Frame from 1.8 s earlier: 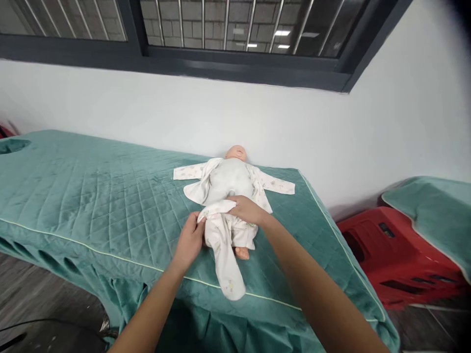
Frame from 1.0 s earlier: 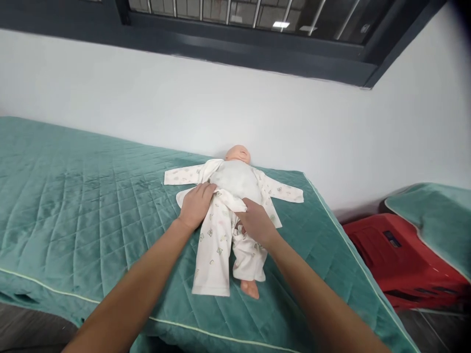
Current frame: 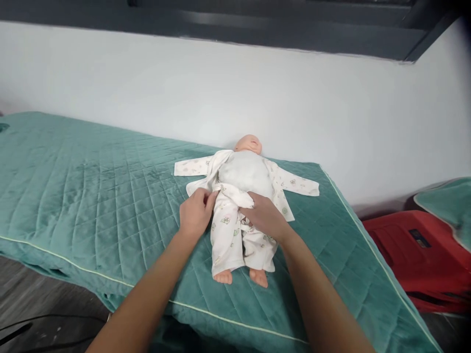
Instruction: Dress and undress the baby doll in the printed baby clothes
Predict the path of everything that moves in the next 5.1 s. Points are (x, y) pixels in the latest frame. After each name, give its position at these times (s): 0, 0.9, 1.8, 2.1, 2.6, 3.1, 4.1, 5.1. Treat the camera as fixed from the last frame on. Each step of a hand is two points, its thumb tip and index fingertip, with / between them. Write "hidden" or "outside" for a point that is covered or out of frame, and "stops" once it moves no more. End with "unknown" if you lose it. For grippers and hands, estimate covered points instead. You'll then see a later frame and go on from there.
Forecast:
printed baby pants: (234, 227) (241, 228) (243, 216) (243, 220) (244, 222) stops
left hand: (216, 194)/(209, 200) (223, 176)/(224, 179) (232, 169)/(224, 173) (229, 174)/(223, 181) (223, 186)/(223, 183) (222, 185)/(222, 182) (225, 183)/(233, 178) (240, 180)/(236, 177)
right hand: (242, 207)/(241, 207) (246, 204)/(249, 206) (272, 177)/(273, 174) (268, 182)/(270, 182) (271, 197)/(271, 195) (269, 195)/(266, 190) (266, 188)/(263, 187) (260, 185)/(265, 182)

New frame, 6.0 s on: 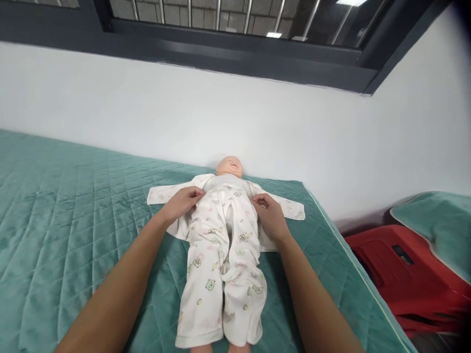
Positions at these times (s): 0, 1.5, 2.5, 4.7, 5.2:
left hand: (207, 195)/(205, 200) (201, 202)/(204, 203) (202, 207)/(203, 206) unknown
right hand: (251, 200)/(252, 201) (250, 205)/(250, 209) (247, 215)/(244, 209) (239, 210)/(235, 202) (240, 204)/(237, 202)

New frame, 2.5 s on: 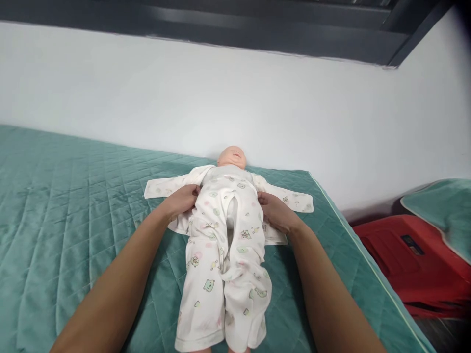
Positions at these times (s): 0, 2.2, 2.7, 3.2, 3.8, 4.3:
right hand: (252, 208)/(249, 202) (244, 203)/(239, 194) (245, 196)/(241, 194) (252, 200)/(248, 199) (258, 184)/(255, 182) (241, 184)/(247, 186)

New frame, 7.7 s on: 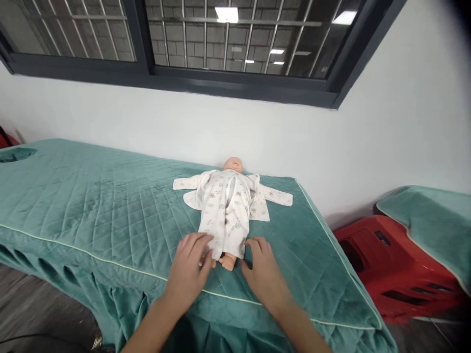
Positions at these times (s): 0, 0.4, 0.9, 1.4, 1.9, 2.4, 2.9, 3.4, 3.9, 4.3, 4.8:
left hand: (207, 250)/(213, 241) (225, 246)/(229, 245) (212, 260)/(217, 261) (211, 263)/(216, 250) (213, 264)/(217, 257) (208, 267)/(212, 257) (207, 261)/(212, 260) (207, 263)/(213, 261) (206, 270)/(210, 260) (195, 224)/(199, 216) (209, 212)/(212, 213)
right hand: (246, 256)/(241, 248) (244, 253)/(239, 255) (245, 274)/(237, 275) (230, 268)/(225, 251) (241, 265)/(234, 257) (239, 265)/(235, 257) (240, 269)/(233, 264) (224, 258)/(217, 256) (229, 269)/(221, 254) (255, 239)/(249, 228) (247, 219)/(240, 219)

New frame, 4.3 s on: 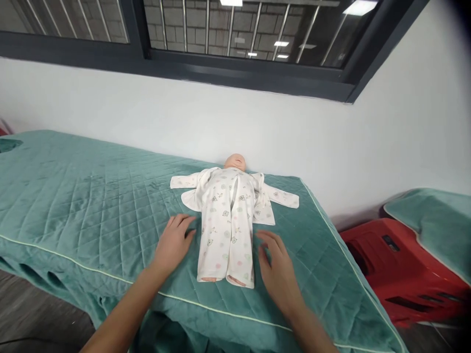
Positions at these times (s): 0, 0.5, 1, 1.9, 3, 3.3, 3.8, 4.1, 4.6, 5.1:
printed baby shirt: (262, 196) (262, 196) (262, 196) (262, 198) (264, 198) (255, 189) (251, 190) (233, 192) (228, 193) (232, 194)
left hand: (194, 229)/(198, 220) (209, 214)/(213, 216) (219, 216)/(225, 212) (189, 204)/(189, 199) (190, 205)/(190, 202) (194, 207)/(195, 204) (199, 200)/(200, 207) (216, 192)/(222, 193) (230, 210)/(238, 203) (242, 214)/(249, 212)
right hand: (262, 248)/(255, 235) (251, 224)/(243, 223) (247, 225)/(239, 223) (260, 223)/(256, 218) (294, 212)/(297, 212) (251, 206)/(250, 210) (257, 182)/(253, 184) (240, 176)/(239, 172) (221, 175)/(226, 175) (246, 168)/(247, 172)

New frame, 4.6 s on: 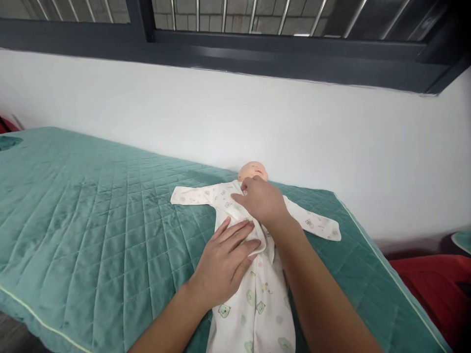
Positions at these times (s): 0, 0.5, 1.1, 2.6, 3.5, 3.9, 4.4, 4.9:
printed baby shirt: (243, 216) (249, 218) (254, 226) (252, 228) (251, 230) (251, 228) stops
left hand: (250, 255)/(261, 244) (270, 270)/(281, 264) (255, 182)/(257, 187) (253, 186)/(257, 184) (253, 187)/(257, 184) (252, 186)/(257, 189) (255, 201)/(259, 202) (259, 198)/(259, 200)
right hand: (234, 194)/(242, 193) (270, 186)/(272, 191) (273, 197)/(282, 209) (260, 185)/(256, 187) (255, 193)/(257, 184) (260, 197)/(265, 201) (263, 208)/(264, 208) (264, 203)/(262, 201)

